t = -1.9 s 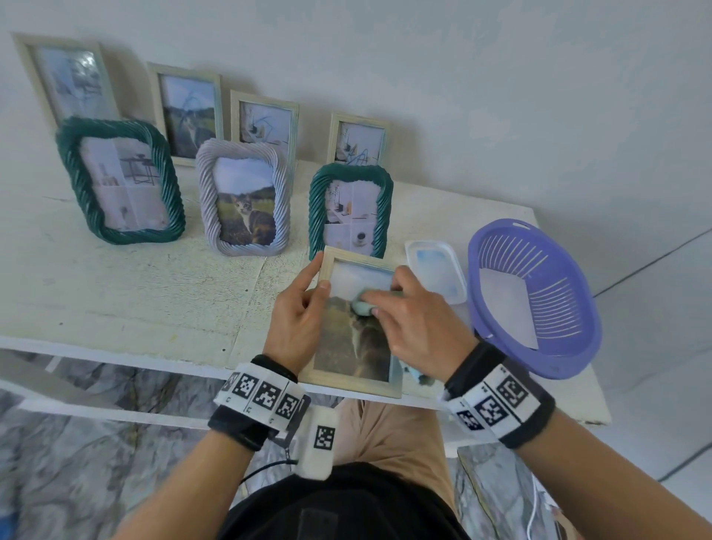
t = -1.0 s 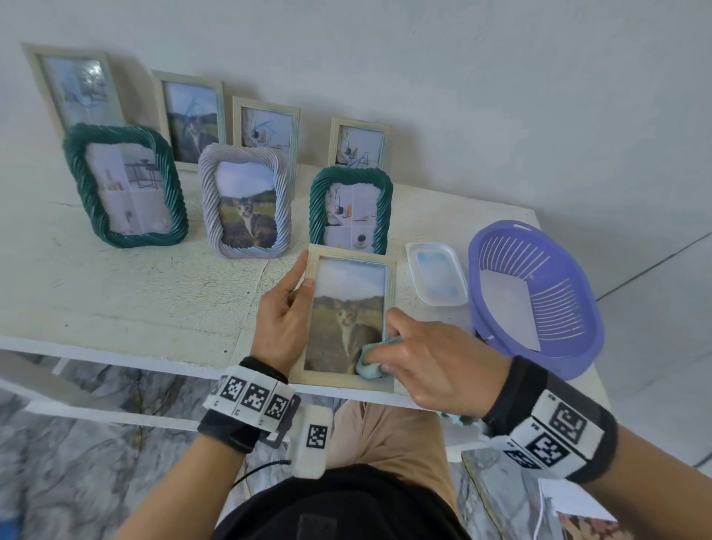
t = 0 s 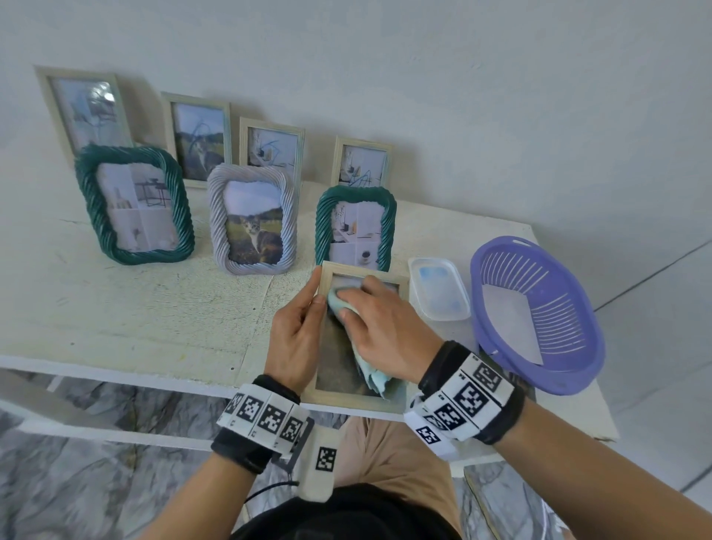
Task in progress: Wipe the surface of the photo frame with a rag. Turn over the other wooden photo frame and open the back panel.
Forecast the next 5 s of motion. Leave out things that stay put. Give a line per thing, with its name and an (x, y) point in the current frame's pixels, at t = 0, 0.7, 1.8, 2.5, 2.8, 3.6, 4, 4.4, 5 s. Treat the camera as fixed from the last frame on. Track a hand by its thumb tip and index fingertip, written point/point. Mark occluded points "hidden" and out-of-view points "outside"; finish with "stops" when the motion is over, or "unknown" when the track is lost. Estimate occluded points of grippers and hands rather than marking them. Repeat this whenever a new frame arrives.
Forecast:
wooden frame with cat photo: (358, 336) (337, 320) (366, 306) (372, 307) (408, 292) (493, 155) (465, 190) (459, 205) (461, 204)
light green rag: (358, 340) (426, 291) (441, 281) stops
left hand: (319, 297)/(319, 269) (300, 285)/(298, 254) (369, 266)/(343, 253) (395, 268)/(378, 245) (376, 218)/(391, 240) (493, 82)/(485, 125) (469, 135)/(453, 162) (464, 153)/(447, 182) (428, 101)/(414, 112)
right hand: (341, 309)/(336, 298) (429, 274)/(427, 260) (409, 291)/(394, 271) (400, 305)/(395, 308) (466, 270)/(428, 288) (538, 135)/(531, 139) (506, 162)/(499, 157) (497, 176)/(490, 173) (475, 143)/(470, 133)

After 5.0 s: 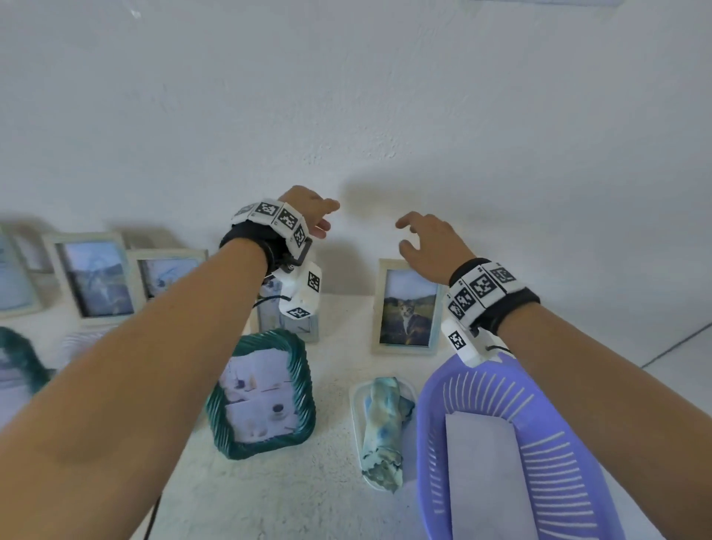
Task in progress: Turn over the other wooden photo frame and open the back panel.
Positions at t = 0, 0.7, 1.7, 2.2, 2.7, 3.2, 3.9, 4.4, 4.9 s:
wooden frame with blue scribbles: (284, 312) (274, 295) (268, 487) outside (245, 531) outside outside outside outside
still-life collage photo: (278, 293) (277, 295) (271, 485) outside hidden hidden hidden hidden hidden
left hand: (337, 202)/(329, 212) (241, 261)/(244, 259) (220, 403)/(228, 366) outside/(254, 446) outside/(228, 468) (212, 522)/(230, 515) outside/(223, 538) outside (230, 536)/outside
right hand: (404, 242)/(399, 227) (312, 258)/(316, 262) (337, 438)/(337, 400) (329, 510)/(298, 486) (331, 481)/(302, 487) outside/(299, 533) outside outside outside

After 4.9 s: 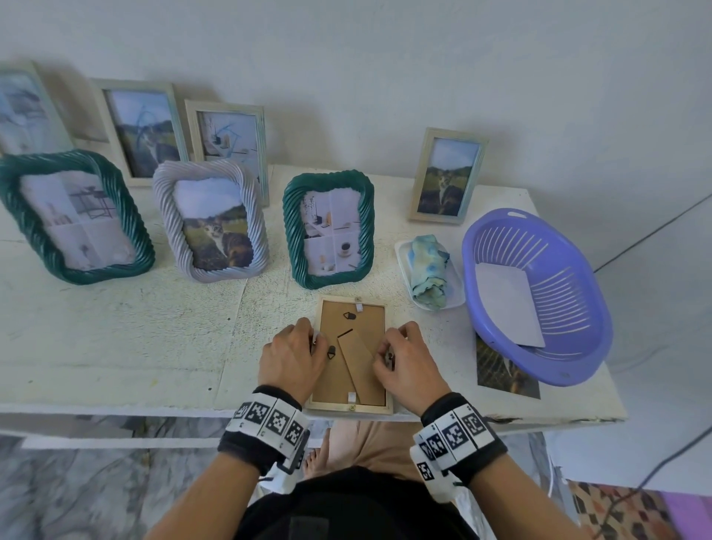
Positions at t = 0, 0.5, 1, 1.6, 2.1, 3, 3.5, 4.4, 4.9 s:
brown back panel with stand: (350, 354) (350, 354) (350, 354) (350, 354) (350, 354) (348, 353) (359, 350) (416, 360) (423, 364)
left hand: (320, 332)/(309, 346) (319, 334)/(309, 345) (320, 335)/(310, 343) (320, 341)/(314, 329) (320, 350)/(319, 332) (315, 351)/(320, 331) stops
right hand: (376, 359)/(381, 352) (391, 361)/(385, 349) (367, 308)/(374, 301) (364, 297)/(370, 301) (354, 403)/(371, 407) (347, 386)/(354, 362) (357, 379)/(361, 359) (382, 366)/(386, 337) (319, 400)/(343, 315)

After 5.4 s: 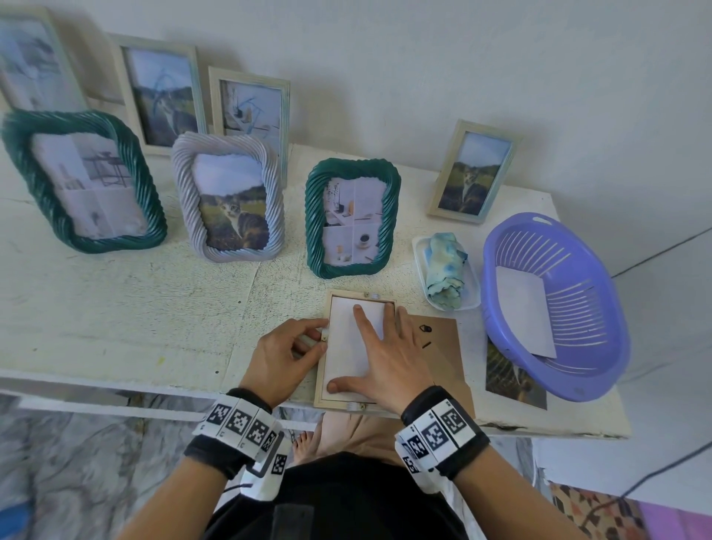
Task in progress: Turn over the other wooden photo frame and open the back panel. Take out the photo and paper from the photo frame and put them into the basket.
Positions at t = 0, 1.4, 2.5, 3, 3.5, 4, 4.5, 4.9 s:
still-life collage photo: (358, 349) (367, 334) (411, 347) (499, 425) (539, 400) (520, 381) stops
purple plastic basket: (555, 306) (555, 306) (555, 306) (555, 306) (566, 295) (561, 308) stops
left hand: (323, 346)/(328, 322) (335, 324)/(334, 324) (375, 312)/(373, 292) (491, 353)/(512, 327) (520, 329)/(525, 314) (518, 351)/(514, 338) (530, 365)/(519, 342) (536, 369)/(519, 342)
right hand: (325, 385)/(361, 303) (337, 368)/(363, 295) (439, 368)/(435, 368) (528, 455)/(519, 456) (564, 427)/(562, 424) (543, 390)/(553, 401) outside (511, 287)/(518, 267)

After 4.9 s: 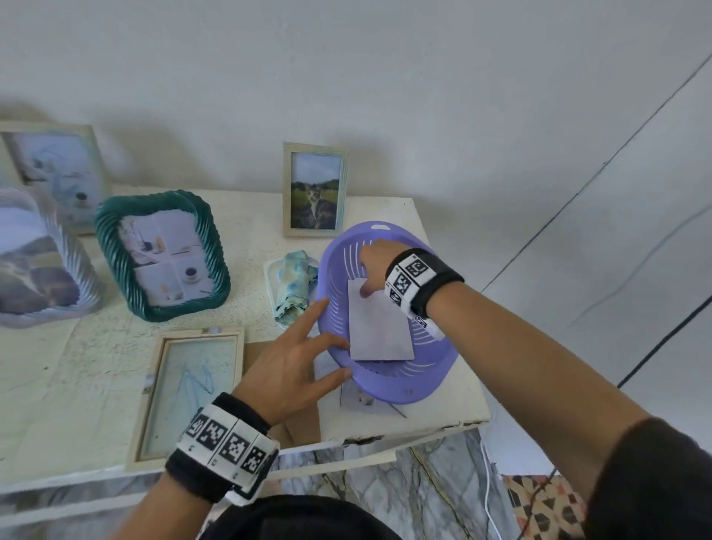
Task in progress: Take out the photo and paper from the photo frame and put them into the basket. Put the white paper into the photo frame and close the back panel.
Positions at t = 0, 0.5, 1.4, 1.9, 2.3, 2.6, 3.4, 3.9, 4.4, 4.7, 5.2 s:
brown back panel with stand: (285, 399) (285, 399) (285, 399) (285, 399) (285, 399) (285, 399) (283, 388) (195, 388) stops
white-backed photo paper: (379, 321) (378, 315) (111, 320) (109, 406) (53, 409) (36, 411) outside outside hidden hidden hidden
left hand: (351, 375)/(348, 350) (347, 372)/(348, 344) (155, 327)/(153, 315) (137, 399)/(140, 374) (124, 401)/(140, 374) (126, 400)/(142, 376) (124, 402)/(140, 374) (127, 401)/(141, 375) (133, 401)/(142, 374) (140, 400)/(142, 374) (126, 400)/(142, 373)
right hand: (359, 294)/(367, 272) (373, 281)/(369, 258) (239, 303)/(244, 288) (236, 390)/(237, 385) (219, 386)/(218, 383) (208, 387)/(226, 374) (274, 402)/(291, 381) (172, 394)/(204, 362) (214, 379)/(217, 365) (233, 390)/(231, 381) (234, 393)/(231, 382)

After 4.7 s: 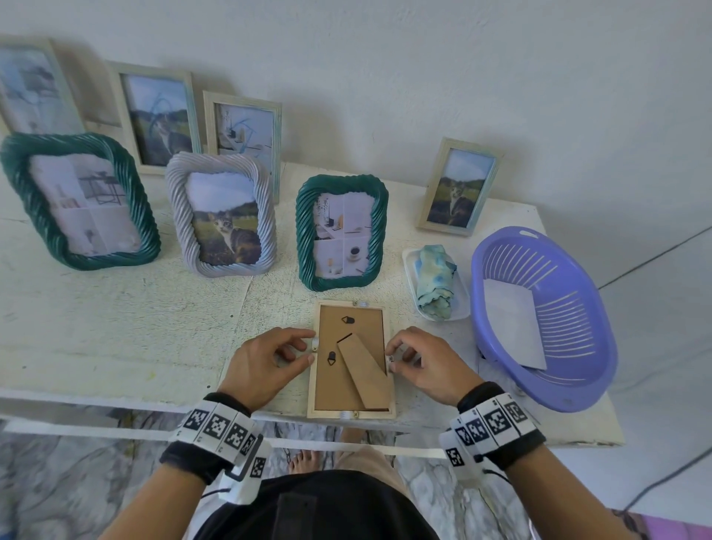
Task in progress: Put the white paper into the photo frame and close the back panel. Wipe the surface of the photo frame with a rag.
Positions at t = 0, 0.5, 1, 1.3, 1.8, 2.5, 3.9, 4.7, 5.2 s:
light green rag: (434, 281) (434, 281) (434, 281) (434, 281) (434, 281) (434, 281) (434, 281) (434, 281) (432, 261)
wooden frame with blue scribbles: (352, 360) (351, 359) (350, 357) (349, 357) (349, 357) (346, 360) (365, 351) (382, 338) (324, 329)
brown back panel with stand: (352, 360) (352, 360) (352, 360) (352, 360) (352, 360) (352, 360) (371, 354) hidden hidden
white-backed photo paper: hidden hidden hidden hidden hidden hidden hidden (407, 324) (334, 318)
left hand: (314, 359)/(315, 337) (312, 357)/(315, 336) (311, 355)/(316, 337) (312, 353)/(323, 336) (311, 355)/(321, 328) (309, 354)/(320, 324) (325, 318)/(340, 298) (348, 303)/(341, 273) (288, 297)/(286, 263)
right hand: (389, 366)/(387, 358) (389, 369)/(386, 358) (380, 359)/(393, 357) (378, 358)/(393, 357) (377, 320)/(373, 298) (377, 339)/(355, 309) (376, 339)/(378, 305) (427, 314)/(411, 307) (419, 277)/(428, 256)

